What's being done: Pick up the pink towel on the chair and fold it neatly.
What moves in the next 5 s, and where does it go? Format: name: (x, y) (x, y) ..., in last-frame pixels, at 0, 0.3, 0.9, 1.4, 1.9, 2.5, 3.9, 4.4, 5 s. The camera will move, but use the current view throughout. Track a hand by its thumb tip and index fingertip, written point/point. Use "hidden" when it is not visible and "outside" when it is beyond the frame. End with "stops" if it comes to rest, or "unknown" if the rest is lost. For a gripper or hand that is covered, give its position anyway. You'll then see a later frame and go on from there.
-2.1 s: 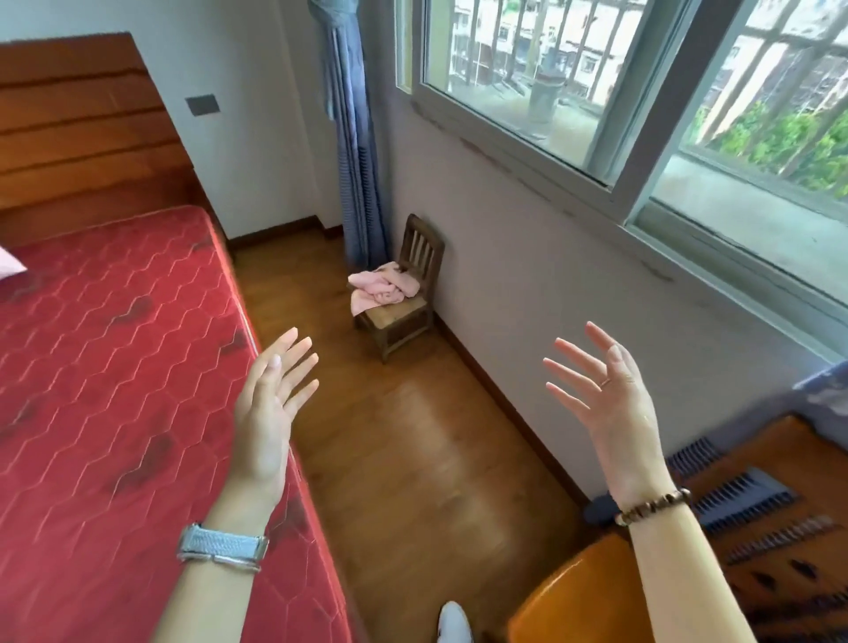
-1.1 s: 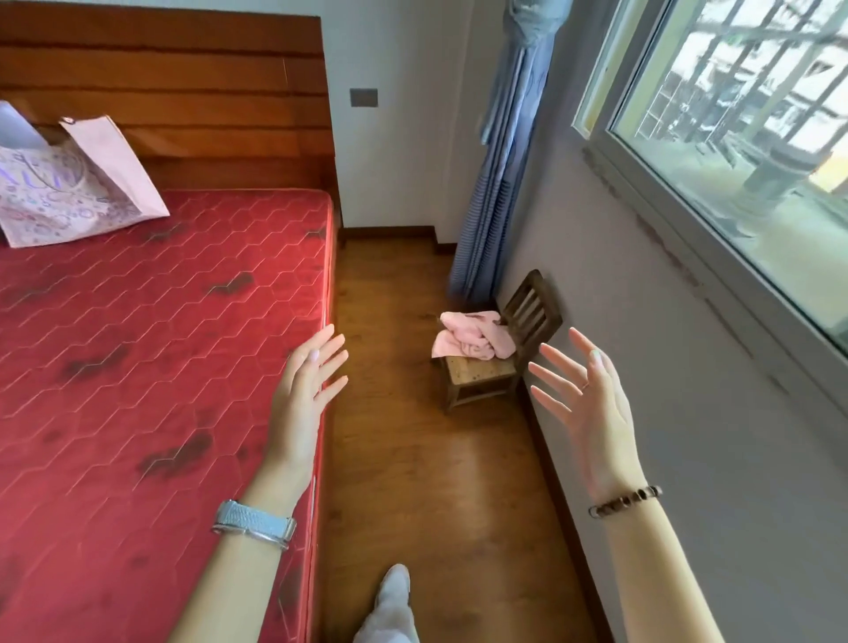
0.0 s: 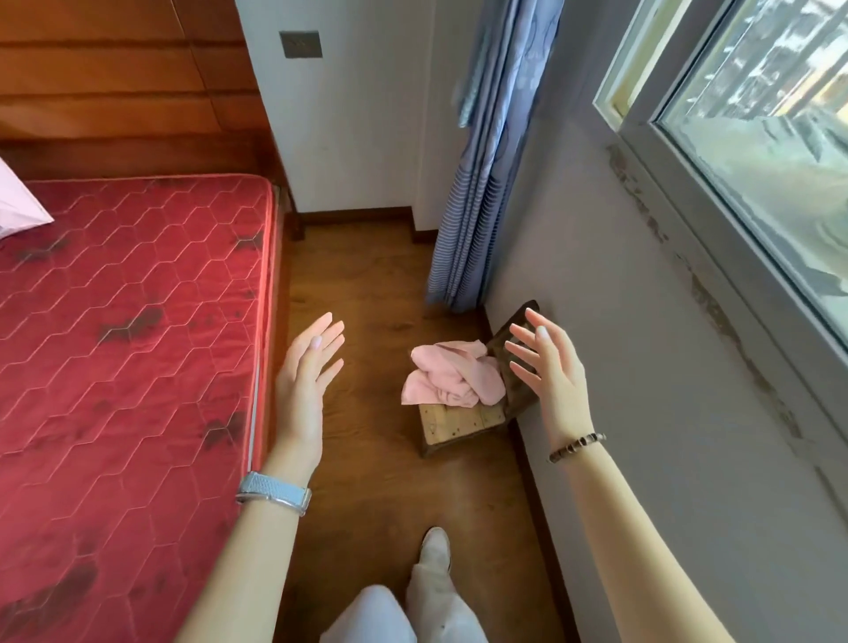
pink towel: (453, 374) (453, 374) (453, 374) (453, 374) (447, 379) (432, 381) (432, 339) (385, 274) (85, 270)
left hand: (317, 337)/(331, 315) (354, 332)/(360, 318) (416, 348)/(415, 335) (442, 348)/(445, 336) (458, 355)/(464, 341) (429, 342)/(434, 342) (371, 290)/(377, 297) (260, 198)/(278, 219) outside
right hand: (537, 325)/(526, 309) (509, 334)/(517, 316) (483, 377)/(494, 363) (475, 358)/(473, 350) (463, 360)/(456, 352) (449, 366)/(456, 342) (489, 317)/(497, 315) (473, 213)/(482, 206) (112, 99)/(155, 144)

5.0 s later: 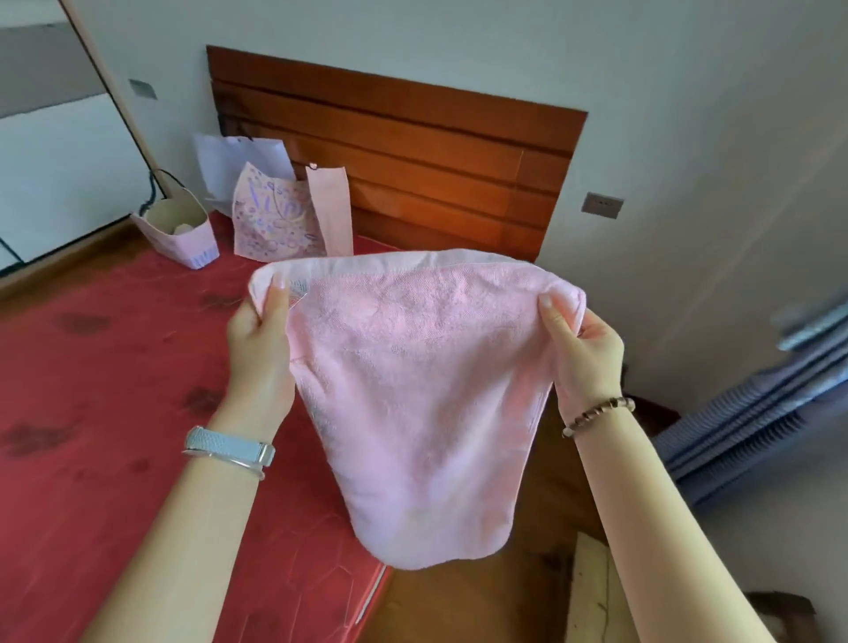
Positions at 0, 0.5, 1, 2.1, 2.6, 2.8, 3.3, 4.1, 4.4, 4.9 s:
pink towel: (421, 391) (215, 283) (165, 309) (296, 512) (300, 510) (297, 505) (298, 507) (291, 489) stops
left hand: (280, 278)/(299, 282) (35, 213)/(59, 219) outside/(12, 294) (213, 529)/(221, 524) (209, 490)/(211, 502) (206, 473)/(206, 493) (211, 472)/(209, 489) (194, 469)/(193, 469) (231, 460)/(232, 447) (247, 464)/(228, 450)
right hand: (540, 292)/(534, 322) (322, 207)/(327, 228) (268, 254)/(284, 278) (351, 456)/(350, 452) (336, 433)/(332, 428) (330, 423)/(325, 420) (335, 429)/(334, 423) (314, 408)/(317, 402) (280, 440)/(274, 425) (287, 436)/(294, 410)

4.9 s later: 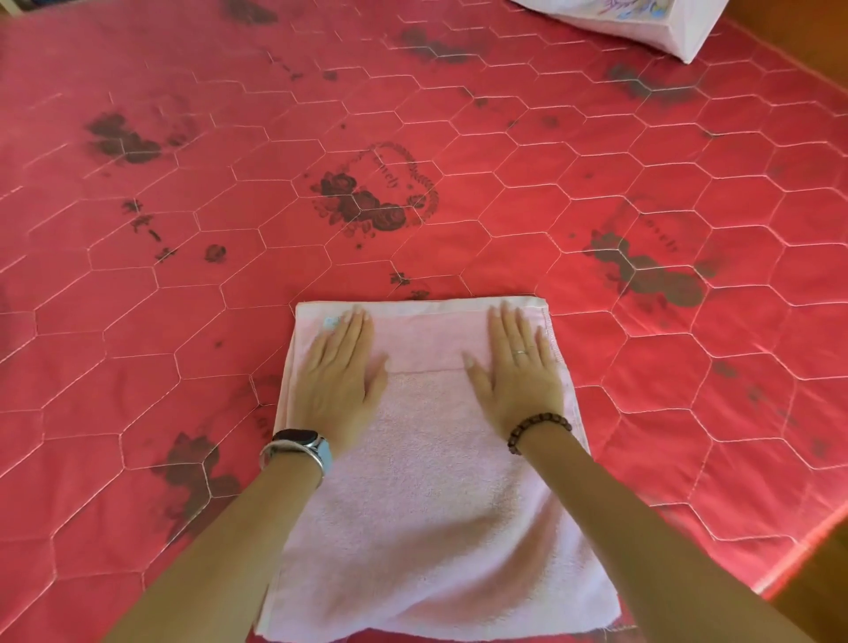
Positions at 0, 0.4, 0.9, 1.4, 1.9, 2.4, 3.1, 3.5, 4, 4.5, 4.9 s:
left hand: (381, 362)/(360, 316) (304, 391)/(295, 374) (281, 399)/(282, 402) (273, 400)/(268, 404) (267, 425)/(268, 427) (267, 492)/(275, 510) (255, 560)/(246, 532) (401, 565)/(407, 500) (306, 570)/(282, 501) (427, 500)/(426, 445) (346, 451)/(313, 393)
right hand: (471, 352)/(502, 308) (530, 386)/(554, 354) (565, 405)/(568, 402) (561, 414)/(563, 417) (564, 438)/(572, 441) (578, 496)/(577, 498) (567, 560)/(578, 521) (415, 557)/(422, 491) (514, 555)/(558, 493) (440, 496)/(446, 442) (514, 462)/(549, 408)

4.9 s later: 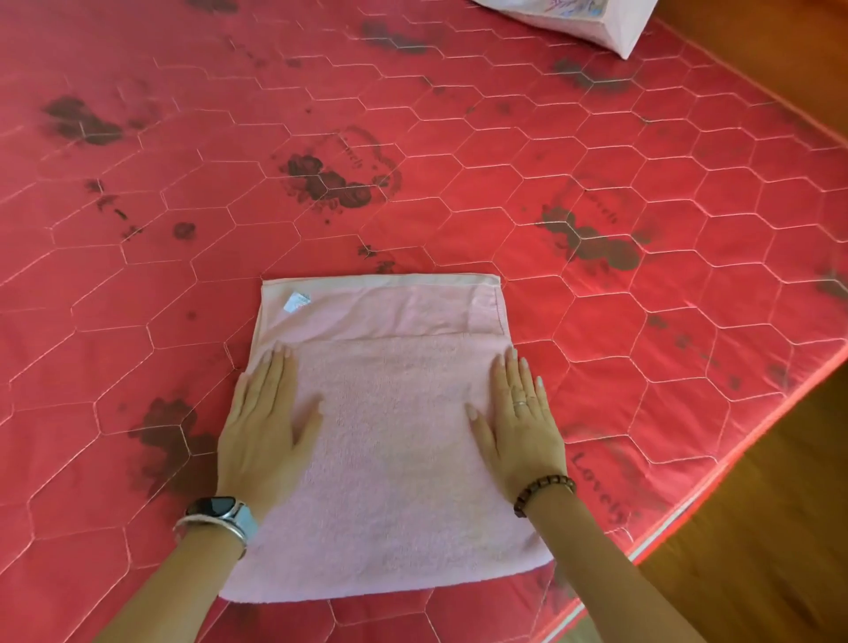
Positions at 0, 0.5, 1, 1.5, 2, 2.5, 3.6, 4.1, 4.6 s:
pink towel: (387, 427) (387, 427) (387, 427) (385, 411) (387, 418) (382, 468) (387, 460) stops
left hand: (319, 403)/(286, 353) (375, 342)/(367, 299) (297, 299)/(287, 265) (280, 283)/(248, 272) (244, 295)/(244, 282) (209, 467)/(216, 445) (253, 400)/(253, 358) (256, 403)/(233, 358) (259, 389)/(262, 369)
right hand: (474, 404)/(505, 356) (403, 352)/(400, 310) (457, 311)/(467, 272) (486, 287)/(505, 265) (502, 289)/(501, 287) (532, 453)/(522, 426) (513, 393)/(500, 353) (510, 400)/(504, 345) (494, 393)/(497, 377)

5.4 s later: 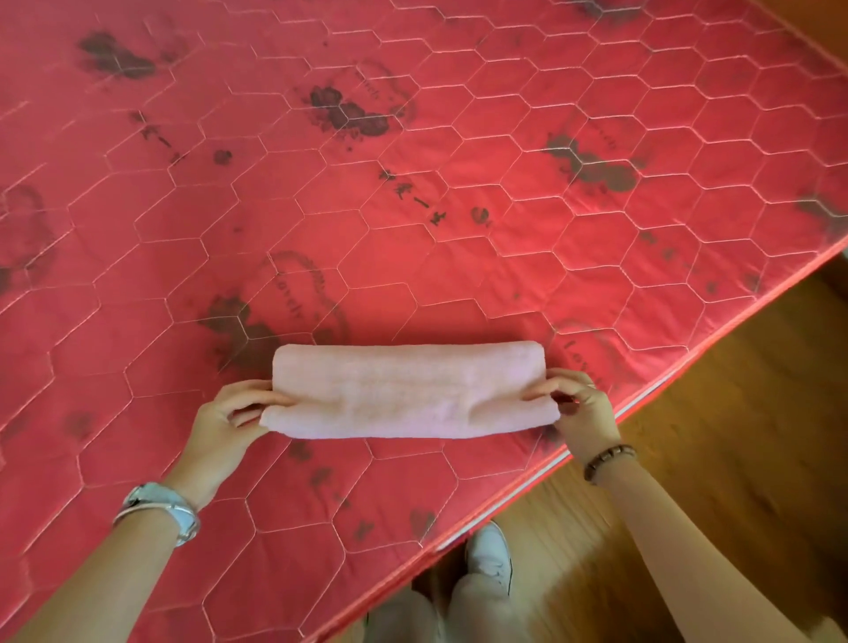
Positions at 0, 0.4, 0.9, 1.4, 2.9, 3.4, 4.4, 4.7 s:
pink towel: (411, 390) (409, 395) (407, 386) (411, 383) (411, 383) (410, 381) (406, 309) (410, 377)
left hand: (281, 423)/(291, 403) (273, 388)/(278, 377) (287, 373)/(271, 363) (404, 406)/(403, 366) (385, 391)/(373, 348) (309, 385)/(276, 345) (280, 350)/(271, 312) (286, 430)/(292, 404)
right hand: (545, 420)/(527, 399) (547, 378)/(531, 371) (530, 356)/(527, 345) (418, 400)/(416, 360) (431, 378)/(442, 333) (499, 363)/(523, 317) (534, 325)/(537, 293) (540, 392)/(524, 357)

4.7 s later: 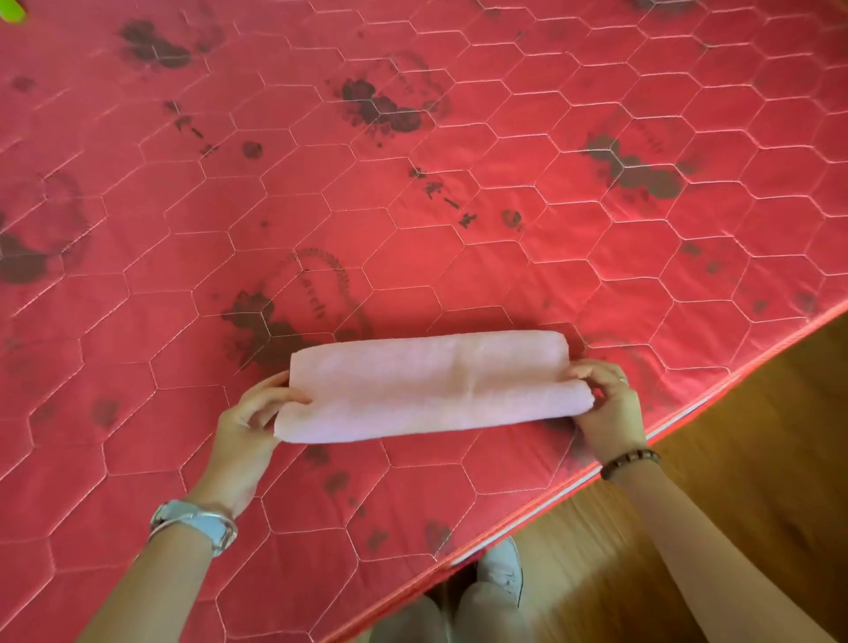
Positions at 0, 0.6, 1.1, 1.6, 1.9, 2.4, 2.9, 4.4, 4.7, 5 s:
pink towel: (432, 386) (435, 406) (437, 408) (490, 388) (545, 374) (534, 396) (537, 397) (538, 400) (548, 385) (561, 344)
left hand: (304, 431)/(312, 406) (323, 398)/(319, 396) (326, 397)/(329, 386) (481, 326)/(453, 312) (565, 346)/(561, 331) (520, 395)/(530, 358) (530, 401)/(529, 350) (515, 376)/(504, 379) (533, 373)/(519, 368) (538, 326)/(526, 322)
right hand: (567, 408)/(554, 372) (452, 402)/(446, 356) (438, 411)/(445, 361) (528, 346)/(494, 357) (572, 353)/(554, 353) (579, 367)/(594, 351) (571, 360)/(555, 331) (597, 380)/(587, 379) (610, 363)/(586, 373) (645, 308)/(594, 330)

